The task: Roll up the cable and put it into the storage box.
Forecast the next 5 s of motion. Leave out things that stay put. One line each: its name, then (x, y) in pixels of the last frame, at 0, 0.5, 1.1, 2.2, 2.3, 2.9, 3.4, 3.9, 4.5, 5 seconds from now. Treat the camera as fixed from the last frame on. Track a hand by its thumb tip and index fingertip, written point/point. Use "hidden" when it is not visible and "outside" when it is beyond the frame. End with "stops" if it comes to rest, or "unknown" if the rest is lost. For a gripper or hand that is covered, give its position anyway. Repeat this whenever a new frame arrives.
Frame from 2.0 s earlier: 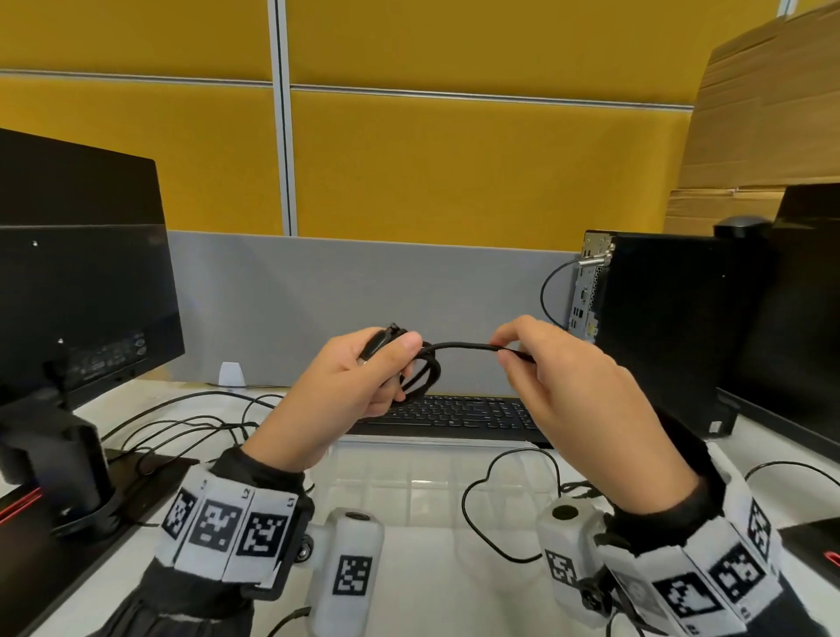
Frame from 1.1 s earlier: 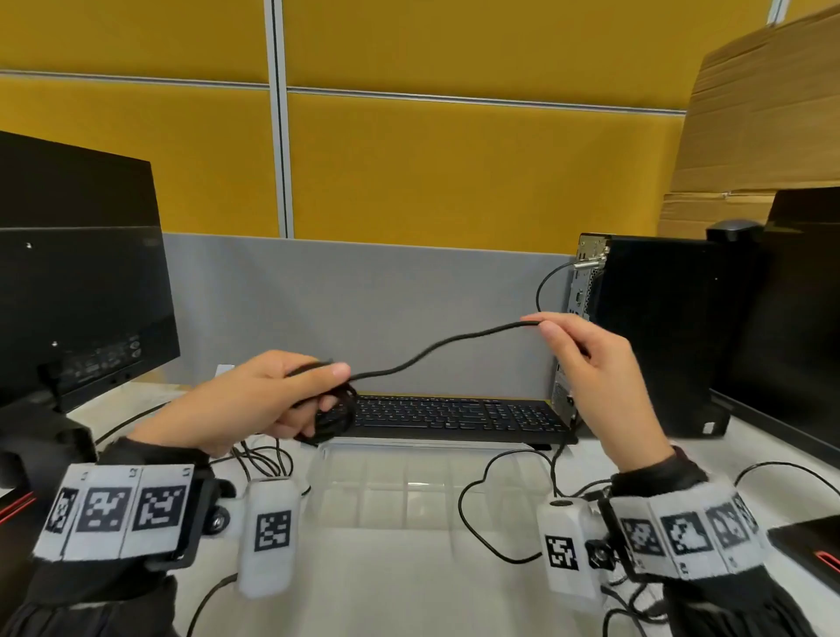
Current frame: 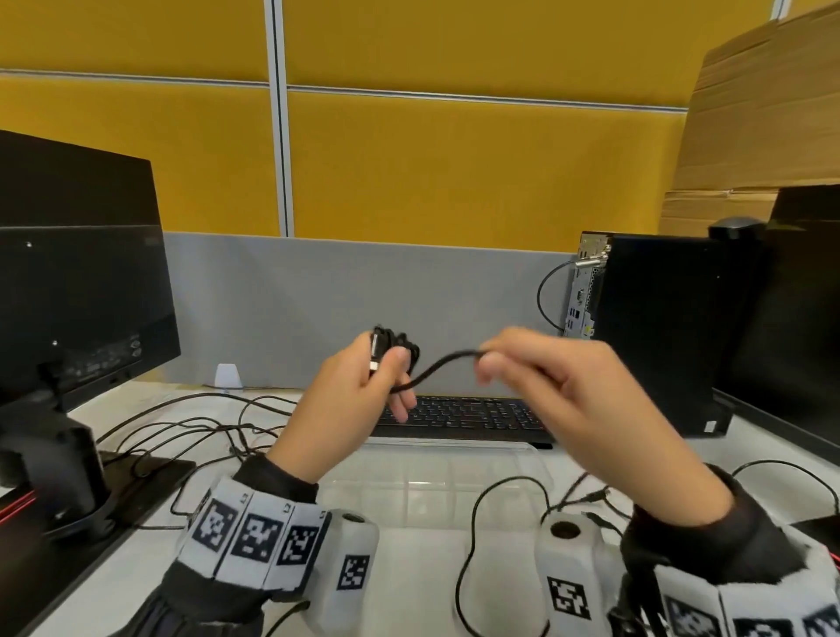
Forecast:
thick black cable: (396, 355) (398, 337) (447, 377) (428, 346) (427, 350) (408, 388) (366, 322) (424, 363) (397, 357) (405, 392)
left hand: (402, 345)/(406, 370) (371, 302)/(396, 317) (439, 358)/(445, 397) (440, 358)/(457, 386) (448, 368)/(439, 399) (406, 335)/(390, 389) (367, 308)/(403, 332) (395, 322)/(414, 369) (363, 316)/(397, 354) (399, 332)/(405, 410)
right hand: (475, 365)/(474, 391) (441, 405)/(413, 411) (476, 346)/(467, 347) (431, 431)/(425, 449) (440, 425)/(441, 451) (462, 379)/(465, 413) (395, 429)/(426, 443) (462, 366)/(458, 384) (423, 434)/(439, 423) (400, 443)/(408, 444)

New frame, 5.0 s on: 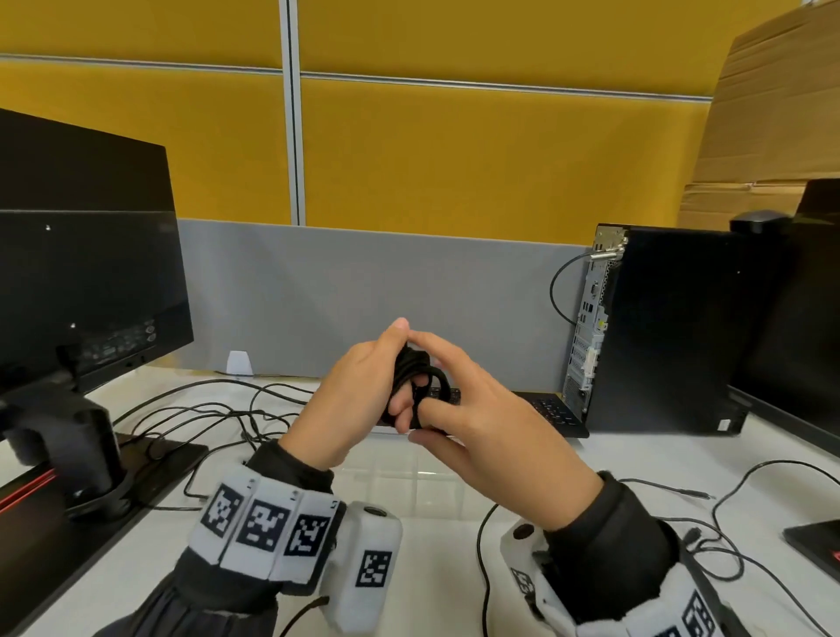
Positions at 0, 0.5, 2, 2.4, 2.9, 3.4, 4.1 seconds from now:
thick black cable: (417, 381) (433, 358) (439, 351) (448, 400) (466, 373) (454, 374) (441, 372)
left hand: (413, 321)/(417, 399) (452, 354)/(432, 361) (450, 350)/(453, 341) (462, 370)/(467, 369) (449, 333)/(467, 353) (431, 336)/(455, 335) (424, 332)/(437, 339)
right hand: (411, 431)/(420, 433) (431, 396)/(453, 415) (469, 344)/(451, 368) (497, 345)/(484, 356) (490, 340)/(464, 339) (449, 384)/(451, 339) (450, 367)/(452, 364)

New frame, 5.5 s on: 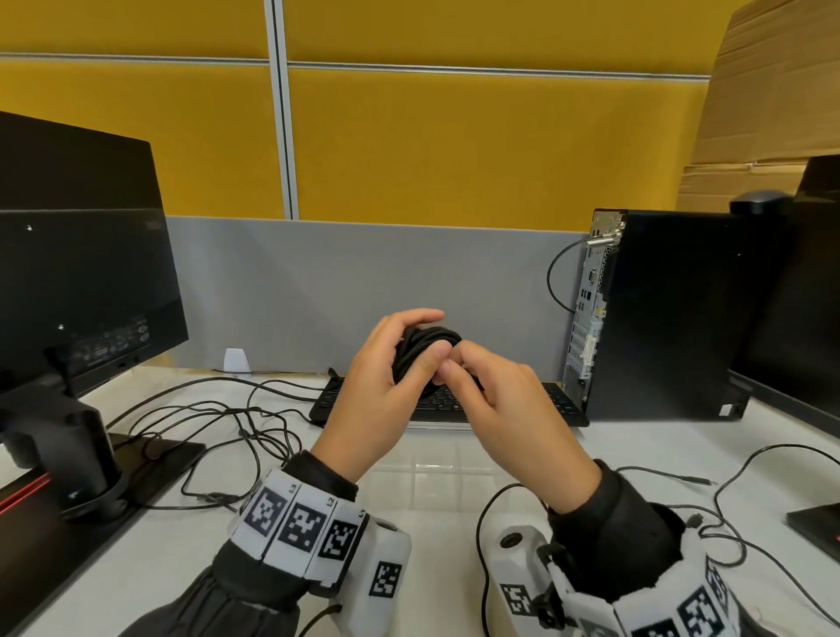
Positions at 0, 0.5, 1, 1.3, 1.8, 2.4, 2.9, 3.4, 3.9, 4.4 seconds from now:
thick black cable: (423, 352) (412, 362) (428, 371) (418, 365) (449, 352) (420, 367) (344, 367) (353, 435) (349, 446) (345, 445)
left hand: (442, 342)/(450, 318) (430, 340)/(442, 330) (428, 339)/(430, 363) (413, 333)/(416, 356) (441, 317)/(453, 354) (412, 342)/(427, 365) (334, 346)/(357, 351) (334, 443)/(336, 419) (335, 453)/(338, 418) (344, 439)/(346, 416)
right hand: (437, 361)/(439, 388) (431, 366)/(429, 398) (508, 342)/(495, 341) (494, 354)/(478, 357) (489, 325)/(461, 320) (433, 346)/(423, 334) (360, 345)/(348, 348) (347, 411)/(357, 418) (337, 422)/(348, 426) (347, 427)/(349, 419)

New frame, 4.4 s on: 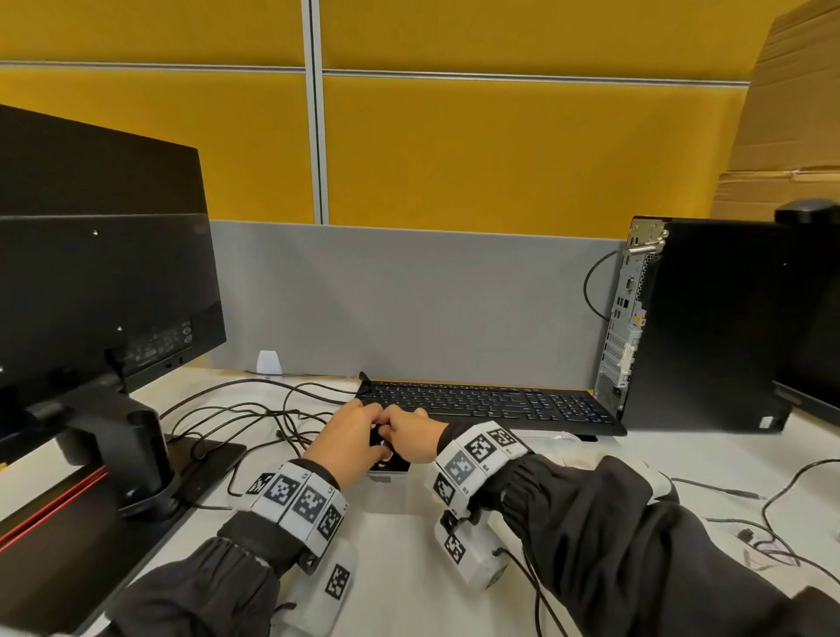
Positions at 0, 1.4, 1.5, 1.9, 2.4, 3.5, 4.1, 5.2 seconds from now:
left hand: (387, 444)/(387, 421) (403, 451)/(398, 432) (403, 454)/(396, 432) (401, 458)/(403, 439) unknown
right hand: (387, 431)/(387, 423) (402, 478)/(402, 478) stops

